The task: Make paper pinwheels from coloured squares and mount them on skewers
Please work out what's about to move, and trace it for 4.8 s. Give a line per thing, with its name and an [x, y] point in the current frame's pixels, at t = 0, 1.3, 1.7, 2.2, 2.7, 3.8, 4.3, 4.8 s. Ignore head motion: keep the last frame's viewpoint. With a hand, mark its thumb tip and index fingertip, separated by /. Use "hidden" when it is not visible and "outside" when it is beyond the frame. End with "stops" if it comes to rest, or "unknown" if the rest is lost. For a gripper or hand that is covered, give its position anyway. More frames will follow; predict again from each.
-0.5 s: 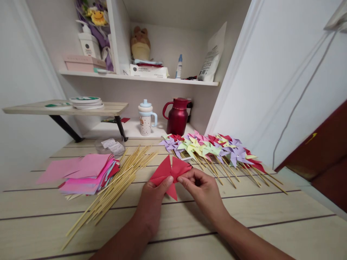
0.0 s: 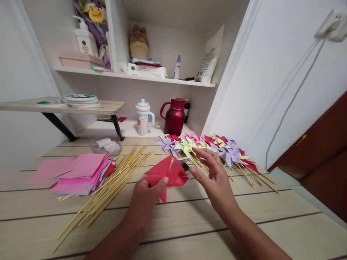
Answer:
red paper pinwheel: [168, 174] [184, 169] [176, 175] [175, 178] [174, 179] [180, 172] [176, 174] [173, 176]
left hand: [170, 178]/[170, 184] [181, 183]/[176, 172] [179, 182]/[179, 180] [176, 182]/[174, 183] [176, 183]/[176, 186] [177, 185]/[169, 175] [175, 181]/[175, 184] [173, 180]/[173, 184]
right hand: [192, 167]/[194, 151] [186, 167]/[185, 166] [178, 174]/[177, 173] [181, 171]/[176, 173] [179, 170]/[175, 176] [184, 169]/[182, 168] [180, 172]/[178, 172] [177, 176]/[175, 175]

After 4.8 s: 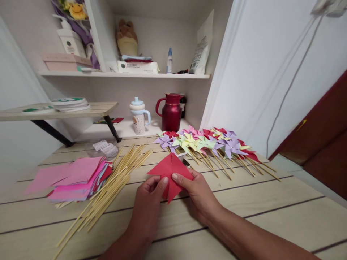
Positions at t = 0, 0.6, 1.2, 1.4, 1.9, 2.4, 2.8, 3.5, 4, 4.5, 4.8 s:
red paper pinwheel: [170, 174] [159, 172] [161, 172] [157, 171] [160, 172] [160, 172] [160, 172] [163, 171] [165, 171] [163, 172] [168, 176]
left hand: [170, 178]/[170, 182] [159, 172]/[162, 176] [158, 173]/[164, 178] [155, 172]/[160, 175] [158, 173]/[163, 178] [158, 174]/[160, 178] [159, 174]/[163, 178] [163, 175]/[164, 180] [164, 177]/[165, 179] [163, 176]/[163, 181] [168, 178]/[168, 183]
right hand: [174, 174]/[172, 173] [178, 168]/[177, 156] [170, 185]/[166, 182] [173, 188]/[161, 182] [170, 187]/[166, 182] [167, 189]/[166, 187] [167, 189]/[163, 183] [170, 179]/[171, 185] [170, 179]/[173, 186] [175, 176]/[176, 167] [177, 174]/[175, 159]

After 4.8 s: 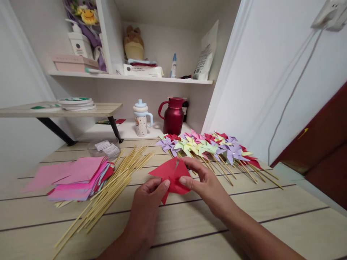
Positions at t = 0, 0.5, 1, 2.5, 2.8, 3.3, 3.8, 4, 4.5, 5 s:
red paper pinwheel: [171, 178] [173, 180] [173, 181] [165, 175] [166, 176] [166, 176] [168, 178] [173, 182] [177, 184] [188, 166]
left hand: [171, 180]/[170, 186] [174, 182]/[170, 186] [175, 182]/[172, 186] [167, 176]/[168, 187] [168, 178]/[169, 188] [170, 180]/[169, 190] [170, 181]/[169, 189] [172, 185]/[169, 194] [172, 189]/[173, 196] [163, 170]/[163, 169]
right hand: [180, 177]/[178, 161] [177, 178]/[180, 185] [175, 178]/[179, 186] [176, 181]/[176, 186] [177, 182]/[178, 187] [177, 182]/[178, 190] [181, 176]/[182, 160] [179, 185]/[177, 167] [178, 186]/[179, 188] [191, 164]/[189, 161]

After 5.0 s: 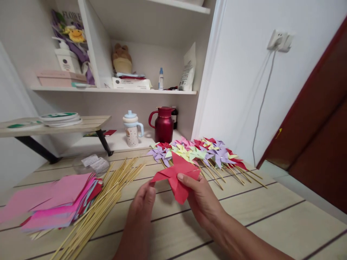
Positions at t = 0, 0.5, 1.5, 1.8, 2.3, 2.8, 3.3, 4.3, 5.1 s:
red paper pinwheel: [177, 176] [167, 188] [158, 188] [144, 181] [151, 187] [158, 188] [159, 187] [160, 188] [167, 196]
left hand: [153, 183]/[154, 181] [166, 191]/[169, 185] [157, 188]/[159, 187] [141, 181]/[143, 180] [150, 186]/[154, 193] [156, 189]/[162, 189] [157, 190]/[161, 190] [155, 192]/[155, 193] [159, 198]/[164, 198]
right hand: [179, 174]/[178, 171] [168, 186]/[166, 183] [173, 179]/[166, 181] [169, 195]/[164, 180] [166, 201]/[157, 199] [164, 194]/[167, 200] [166, 193]/[172, 204] [176, 181]/[177, 163] [166, 198]/[167, 197]

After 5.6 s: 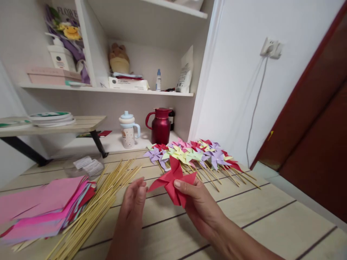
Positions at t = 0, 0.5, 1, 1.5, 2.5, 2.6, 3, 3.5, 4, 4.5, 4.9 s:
red paper pinwheel: [173, 182] [165, 193] [162, 193] [162, 194] [147, 187] [147, 187] [151, 190] [150, 190] [155, 192] [157, 193] [158, 193]
left hand: [145, 184]/[144, 178] [168, 194]/[166, 186] [165, 194]/[164, 188] [162, 195]/[163, 191] [143, 184]/[148, 183] [145, 185]/[150, 183] [149, 188]/[156, 184] [147, 187]/[154, 185] [154, 192]/[158, 188] [158, 193]/[159, 190] [159, 194]/[160, 190]
right hand: [174, 183]/[173, 181] [165, 194]/[163, 191] [164, 194]/[161, 191] [162, 195]/[160, 193] [172, 192]/[164, 182] [168, 199]/[158, 195] [165, 202]/[160, 197] [166, 199]/[158, 201] [165, 194]/[163, 197] [166, 193]/[166, 197] [166, 194]/[167, 200]

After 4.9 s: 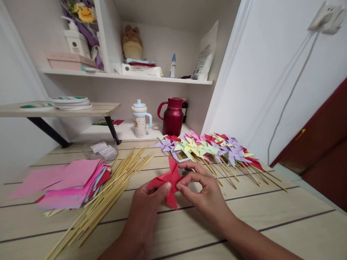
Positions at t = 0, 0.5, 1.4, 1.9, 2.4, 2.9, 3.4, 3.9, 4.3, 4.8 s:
red paper pinwheel: [171, 182] [172, 183] [171, 181] [171, 183] [175, 183] [177, 188] [185, 176] [178, 186] [177, 186] [169, 181]
left hand: [173, 183]/[173, 179] [173, 184]/[174, 179] [170, 181]/[170, 181] [170, 183]/[170, 185] [175, 186]/[174, 184] [174, 189]/[173, 192] [177, 184]/[171, 175] [178, 188]/[174, 190] [176, 188]/[173, 193] [169, 182]/[164, 191]
right hand: [180, 184]/[181, 190] [179, 184]/[180, 190] [191, 163]/[185, 158] [178, 194]/[178, 162] [178, 192]/[176, 164] [179, 190]/[182, 192] [186, 178]/[184, 178] [179, 186]/[177, 182] [176, 187]/[176, 185] [206, 154]/[202, 152]

